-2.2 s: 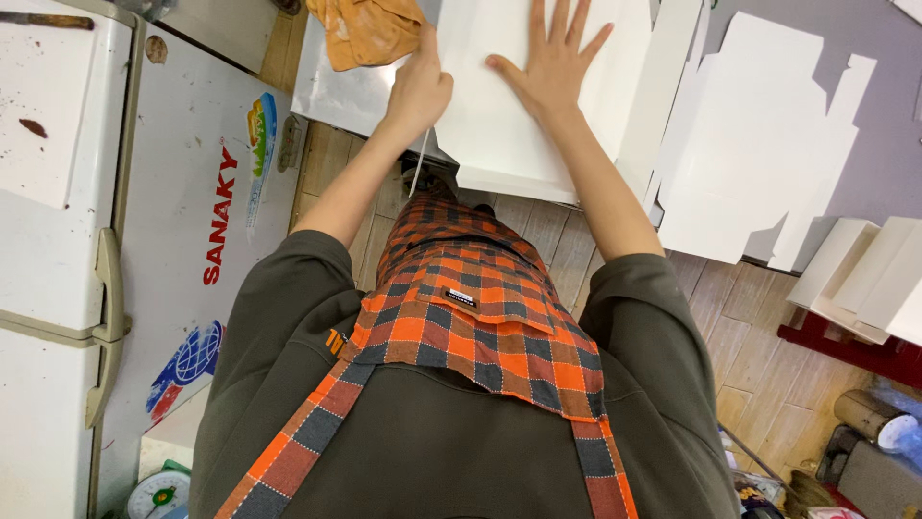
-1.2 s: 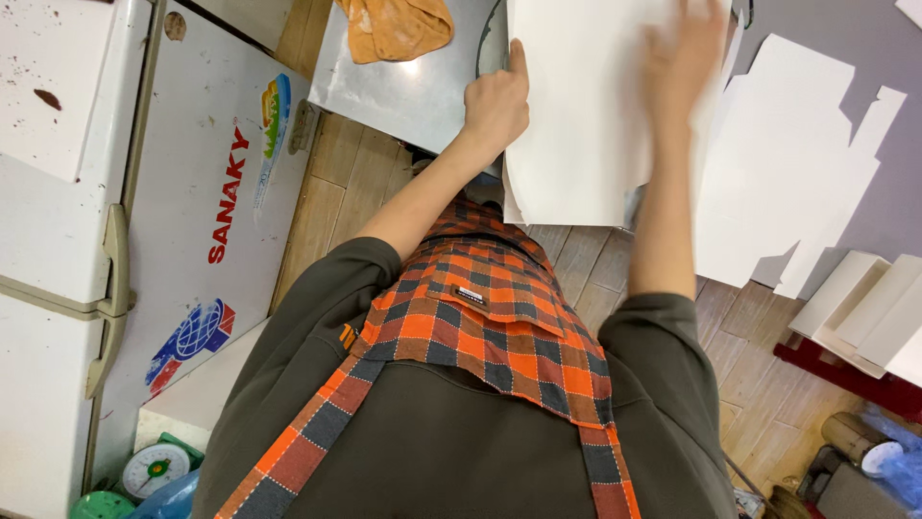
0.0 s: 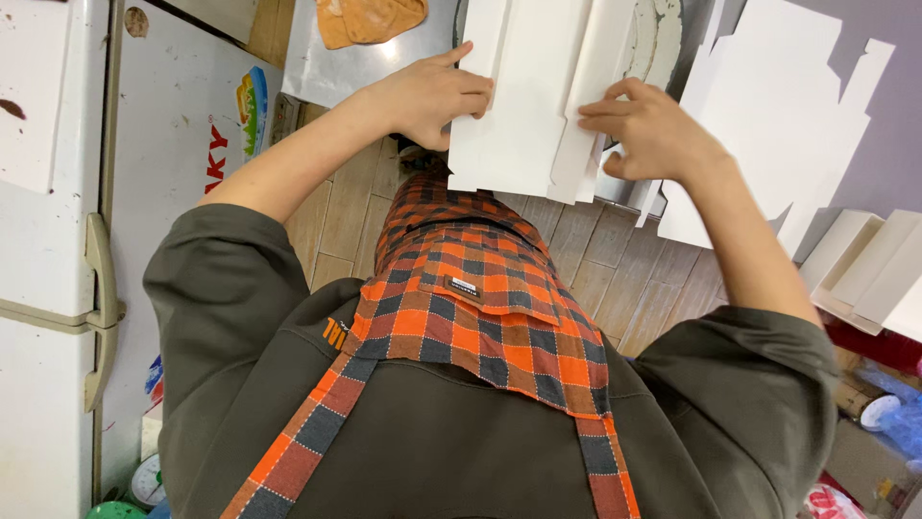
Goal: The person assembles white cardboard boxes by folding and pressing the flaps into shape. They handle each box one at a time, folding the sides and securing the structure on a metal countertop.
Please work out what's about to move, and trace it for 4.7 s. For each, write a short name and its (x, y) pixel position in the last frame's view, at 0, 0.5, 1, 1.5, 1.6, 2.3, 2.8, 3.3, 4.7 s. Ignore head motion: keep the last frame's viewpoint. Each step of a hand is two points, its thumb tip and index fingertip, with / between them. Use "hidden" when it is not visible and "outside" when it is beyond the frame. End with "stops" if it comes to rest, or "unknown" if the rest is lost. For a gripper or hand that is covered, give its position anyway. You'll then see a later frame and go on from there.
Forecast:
white cardboard box tray: (536, 87) (547, 80) (554, 78) (548, 67) (548, 63) (557, 42) (551, 58) (545, 82) (539, 102)
left hand: (450, 132)/(470, 118) (519, 82)/(526, 56) (532, 89)/(529, 83) (524, 101)/(528, 85) (523, 104)/(543, 77) unknown
right hand: (605, 158)/(588, 123) (582, 89)/(592, 85) (577, 86)/(580, 96) (558, 105)/(562, 89) (558, 105)/(562, 86) outside outside outside (580, 35)/(597, 28)

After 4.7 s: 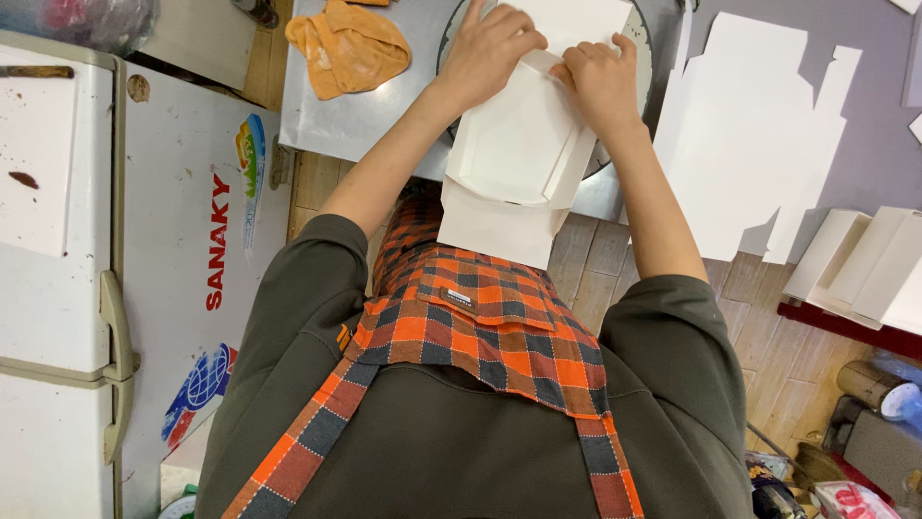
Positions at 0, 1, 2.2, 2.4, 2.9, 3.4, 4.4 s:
white cardboard box tray: (521, 133) (535, 113) (511, 161) (513, 163) (506, 164) (509, 166) (506, 175)
left hand: (518, 45)/(536, 32) outside/(492, 10) (495, 79)/(478, 80) (495, 91)/(483, 90) (476, 86)/(458, 70) (450, 106)/(465, 78) (475, 92)/(463, 77)
right hand: (554, 69)/(569, 62) (643, 35)/(635, 56) (589, 95)/(605, 116) (586, 105)/(601, 116) (581, 108)/(585, 107) (580, 141)/(585, 106) (577, 109)/(591, 112)

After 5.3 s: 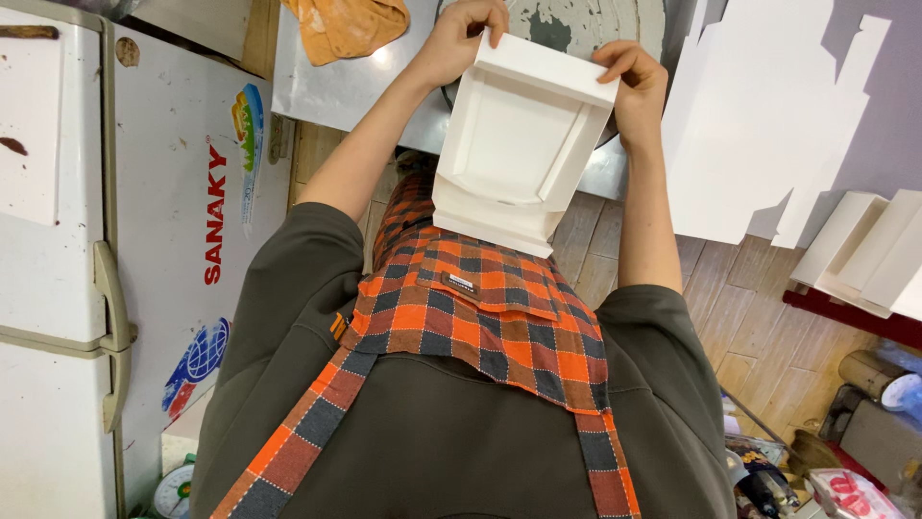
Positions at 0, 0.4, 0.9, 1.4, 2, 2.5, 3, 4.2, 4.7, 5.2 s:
white cardboard box tray: (519, 141) (518, 152) (518, 147) (512, 142) (506, 134) (506, 128) (507, 125) (552, 113) (565, 108) (542, 108)
left hand: (500, 42)/(494, 41) (480, 72)/(489, 66) (508, 57)/(504, 57) (510, 70)/(524, 34) (496, 43)/outside (512, 20)/outside (490, 35)/(507, 4) unknown
right hand: (600, 76)/(605, 77) (607, 117)/(592, 104) (577, 89)/(586, 60) (524, 44)/(534, 25) (525, 36)/(540, 27) (528, 36)/(543, 24) (521, 44)/(536, 20) (549, 19)/(555, 11) (549, 19)/(563, 0) (708, 89)/(736, 58)

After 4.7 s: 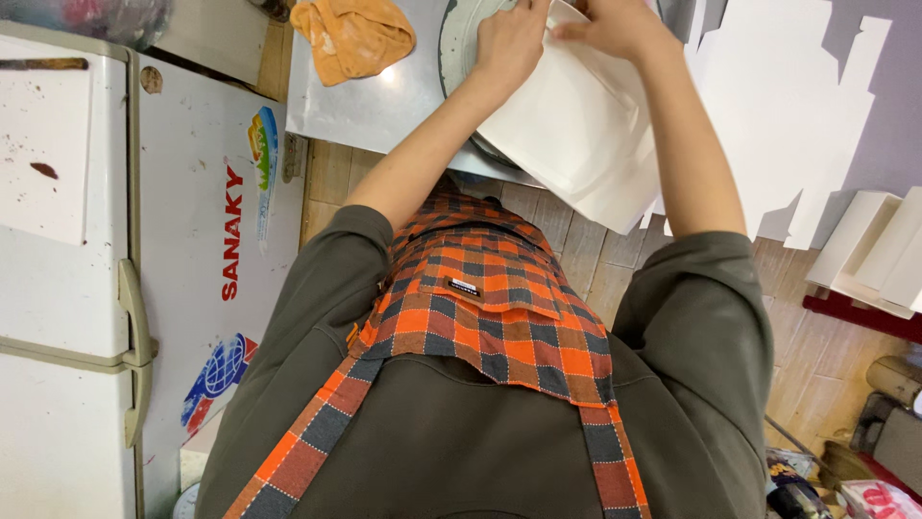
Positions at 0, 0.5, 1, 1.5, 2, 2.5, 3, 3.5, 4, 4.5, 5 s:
white cardboard box tray: (579, 115) (556, 116) (565, 145) (570, 171) (569, 182) (562, 199) (561, 178) (562, 177) (560, 175) (552, 190) (552, 192)
left hand: (529, 27)/outside (480, 53)/(481, 36) (542, 84)/(560, 65) (541, 111)/(540, 113) (521, 116)/(515, 103) (530, 133)/(521, 112) (550, 120)/(536, 80) (561, 114)/(530, 98) (565, 107)/(542, 98) (529, 117)/(530, 125) (541, 145)/(533, 133)
right hand: (561, 31)/(574, 13) (723, 90)/(749, 58) (648, 118)/(638, 125) (656, 133)/(642, 141) (649, 137)/(656, 135) (629, 147)/(644, 134) (615, 122)/(628, 108) (595, 129)/(628, 120) (601, 115)/(628, 121) (622, 145)/(619, 140) (612, 154)/(621, 131)

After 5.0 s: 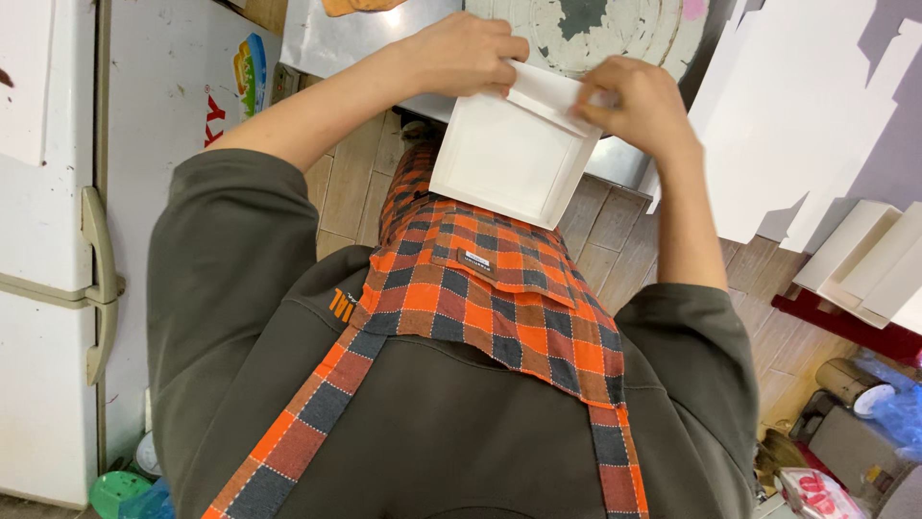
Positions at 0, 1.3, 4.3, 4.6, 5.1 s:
white cardboard box tray: (511, 151) (532, 112) (582, 68) (601, 56) (602, 86)
left hand: (504, 97)/(497, 83) (514, 43)/outside outside outside (554, 0)/outside
right hand: (578, 116)/(590, 91) (551, 37)/(569, 27) unknown

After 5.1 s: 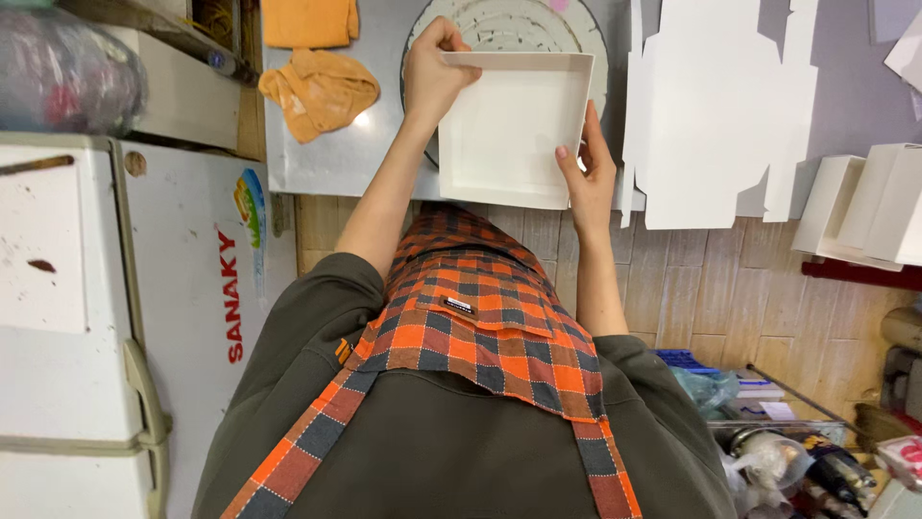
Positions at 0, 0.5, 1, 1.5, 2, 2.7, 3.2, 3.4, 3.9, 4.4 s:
white cardboard box tray: (513, 130) (461, 160) (706, 56) (887, 215) stops
large white cardboard box blank: (716, 108) (716, 108) (716, 108) (488, 100) (546, 89) (556, 117) (569, 94) (573, 90) (552, 94) (550, 96)
left hand: (477, 70)/(457, 57) (405, 123)/(389, 114) (455, 215)/(457, 198) (418, 162)/(407, 127) (397, 124)/(399, 86) (495, 214)/(492, 194) (527, 130)/(527, 102) (524, 178)/(525, 148) (507, 200)/(511, 165) (522, 138)/(538, 93)
right hand: (557, 148)/(590, 103) (525, 193)/(540, 152) (721, 113)/(725, 96) (585, 175)/(603, 158) (623, 168)/(674, 142) (506, 249)/(506, 227) (520, 173)/(541, 130) (538, 163)/(546, 152) (546, 198)/(562, 173) (552, 137)/(565, 95)

